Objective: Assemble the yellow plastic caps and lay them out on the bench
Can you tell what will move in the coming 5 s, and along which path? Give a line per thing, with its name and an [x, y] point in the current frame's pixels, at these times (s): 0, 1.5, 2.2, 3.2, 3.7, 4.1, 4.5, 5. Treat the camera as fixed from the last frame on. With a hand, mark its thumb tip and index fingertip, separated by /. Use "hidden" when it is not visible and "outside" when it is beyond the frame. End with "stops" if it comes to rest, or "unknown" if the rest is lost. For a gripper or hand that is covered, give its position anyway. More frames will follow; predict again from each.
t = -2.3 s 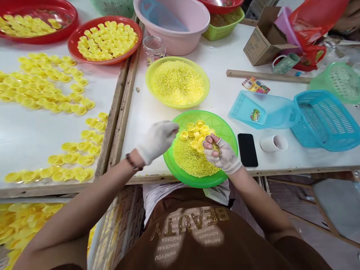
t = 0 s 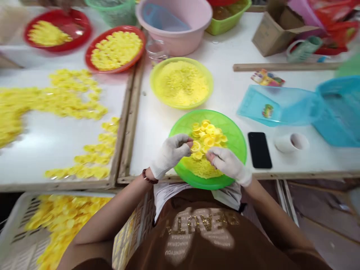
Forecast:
yellow plastic cap: hidden [201, 150] [203, 147] [201, 144] [101, 118] hidden hidden hidden
handful of small yellow plastic pieces: hidden [224, 143] [227, 148] hidden hidden hidden [212, 159] [227, 145]
left hand: [195, 144]/[194, 143] [197, 147]/[195, 149] [203, 145]/[199, 143] [201, 142]/[197, 144] [99, 117]/[102, 117] [96, 123]/[95, 126] [191, 136]/[191, 140] [209, 149]/[203, 150]
right hand: [204, 158]/[209, 159] [225, 124]/[221, 134] [227, 133]/[222, 142] [211, 153]/[210, 155] [202, 159]/[204, 163] [196, 169]/[194, 165] [204, 148]/[207, 153] [230, 126]/[224, 136]

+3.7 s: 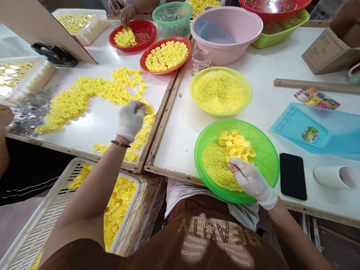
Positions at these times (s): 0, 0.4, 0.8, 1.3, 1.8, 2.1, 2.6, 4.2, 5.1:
yellow plastic cap: hidden hidden hidden [238, 161] [238, 159] [235, 155] [231, 154] hidden hidden
handful of small yellow plastic pieces: hidden hidden [240, 170] [262, 159] [263, 157] hidden hidden hidden [261, 156]
left hand: [147, 109]/[148, 109] [140, 113]/[138, 116] [222, 142]/[220, 145] [237, 159]/[230, 159] [239, 156]/[232, 158] [233, 151]/[227, 154] [233, 149]/[227, 153] unknown
right hand: [230, 167]/[230, 172] [218, 175]/[216, 171] [234, 156]/[235, 163] [271, 140]/[260, 149] [274, 139]/[263, 149] [242, 157]/[240, 160] [239, 164]/[232, 157] [216, 174]/[217, 172] [273, 135]/[259, 146]

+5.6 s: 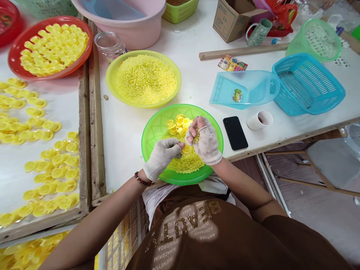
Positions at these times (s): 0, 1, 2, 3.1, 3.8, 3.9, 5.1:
yellow plastic cap: [186, 149] [178, 146] hidden hidden hidden hidden hidden
left hand: [186, 144]/[183, 150] [177, 140]/[175, 145] [22, 150]/[20, 158] [168, 125]/[169, 126] [181, 147]/[180, 140] [182, 148]/[181, 141] [184, 152]/[177, 147]
right hand: [200, 115]/[195, 127] [187, 150]/[180, 149] [178, 168]/[179, 163] [191, 123]/[192, 131] [199, 114]/[196, 125] [199, 113]/[196, 124] [181, 147]/[184, 144]

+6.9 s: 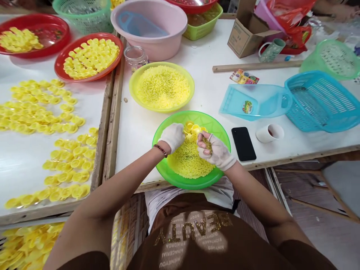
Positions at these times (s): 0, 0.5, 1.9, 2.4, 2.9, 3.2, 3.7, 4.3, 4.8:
yellow plastic cap: hidden hidden hidden hidden [181, 137] [188, 144] [186, 141] [194, 152] [193, 150]
handful of small yellow plastic pieces: [208, 145] [202, 138] hidden hidden [208, 145] [208, 144] [207, 142] stops
left hand: [182, 134]/[182, 136] [194, 148]/[189, 149] unknown
right hand: [201, 130]/[201, 139] [207, 116]/[201, 130] [186, 164]/[185, 165] [181, 166]/[184, 168] [201, 128]/[201, 136] [192, 135]/[189, 139] [193, 136]/[191, 140] [207, 118]/[200, 126] [209, 120]/[203, 128]

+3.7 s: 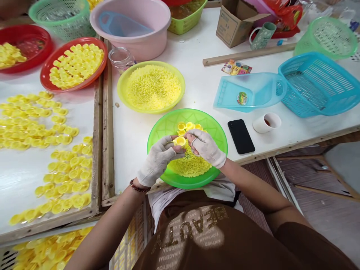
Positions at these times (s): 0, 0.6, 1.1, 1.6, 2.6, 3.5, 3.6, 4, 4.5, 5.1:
yellow plastic cap: [179, 141] [189, 151] [188, 149] [155, 149] hidden hidden hidden hidden hidden hidden
yellow plastic cap: hidden hidden hidden hidden hidden [181, 150] [183, 151] [195, 157] [191, 155] [107, 165]
left hand: [183, 148]/[180, 138] [189, 154]/[188, 144] [187, 153]/[185, 144] [150, 151]/[154, 141] [45, 171]/[43, 168] [177, 146]/[178, 147] [180, 148]/[178, 149] [198, 154]/[189, 155] [192, 151]/[186, 152] [100, 164]/[100, 165]
right hand: [185, 135]/[184, 139] [196, 116]/[191, 125] [198, 118]/[195, 126] [189, 164]/[188, 165] [182, 170]/[185, 170] [197, 124]/[199, 133] [198, 122]/[200, 133] [205, 121]/[202, 133] [201, 128]/[201, 138] [186, 168]/[185, 167]

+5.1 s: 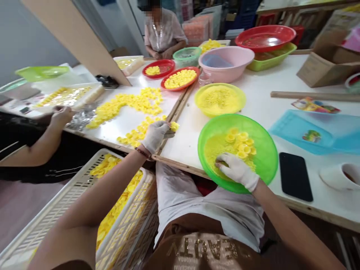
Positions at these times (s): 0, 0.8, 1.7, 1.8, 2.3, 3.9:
left hand: [171, 124]/[170, 125] [134, 118]/[130, 122] [228, 141]/[222, 140] [228, 142]/[223, 142] [227, 141]/[222, 142] [170, 107]/[170, 110]
right hand: [217, 163]/[216, 163] [207, 163]/[212, 167] [241, 116]/[237, 128] [241, 115]/[236, 126] [244, 120]/[241, 130] [214, 161]/[213, 160]

